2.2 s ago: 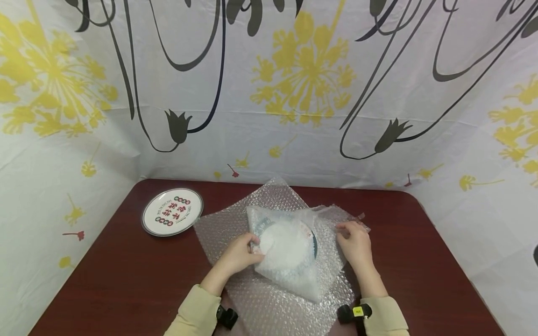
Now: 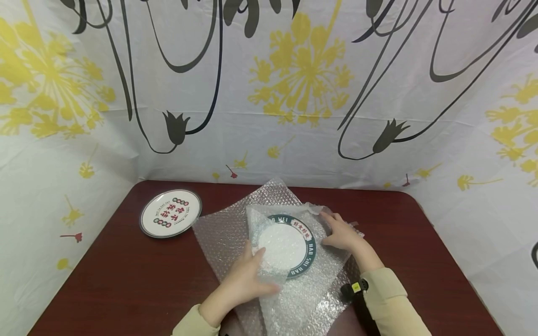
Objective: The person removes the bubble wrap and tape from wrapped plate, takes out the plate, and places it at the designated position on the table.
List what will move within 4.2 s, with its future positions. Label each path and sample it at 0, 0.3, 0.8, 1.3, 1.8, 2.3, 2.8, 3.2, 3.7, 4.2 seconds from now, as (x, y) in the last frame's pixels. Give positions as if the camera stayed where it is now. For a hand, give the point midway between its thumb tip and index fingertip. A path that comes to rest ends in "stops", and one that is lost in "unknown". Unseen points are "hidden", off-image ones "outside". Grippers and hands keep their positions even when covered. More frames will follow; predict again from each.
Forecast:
bubble wrap sheet: (293, 260) (292, 260) (290, 258) (289, 257) (287, 257) (286, 256) (283, 256) stops
left hand: (276, 267) (278, 271) (269, 275) (262, 268) (253, 268) (249, 267) (237, 268) (226, 261) (220, 258) (217, 262)

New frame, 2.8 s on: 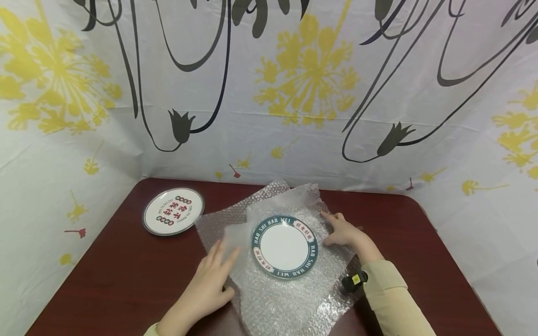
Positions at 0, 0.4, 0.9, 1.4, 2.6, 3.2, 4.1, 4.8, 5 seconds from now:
left hand: (239, 268) (228, 261) (222, 257) (219, 261) (224, 258) (241, 234) (256, 213) (255, 222) (257, 228)
right hand: (327, 228) (326, 225) (325, 220) (325, 222) (337, 234) (342, 246) (339, 254) stops

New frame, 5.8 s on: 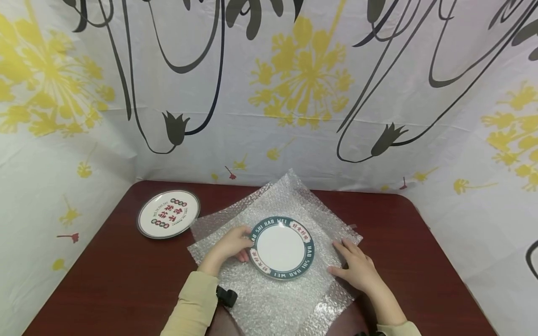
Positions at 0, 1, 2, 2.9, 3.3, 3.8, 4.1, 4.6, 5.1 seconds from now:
white plate with teal rim: (281, 247) (279, 246) (261, 228) (232, 213) (221, 210) (205, 205) (194, 204) (182, 207) (175, 209)
left hand: (257, 238) (255, 239) (238, 230) (211, 223) (202, 223) (191, 221) (182, 223) (167, 225) (158, 228)

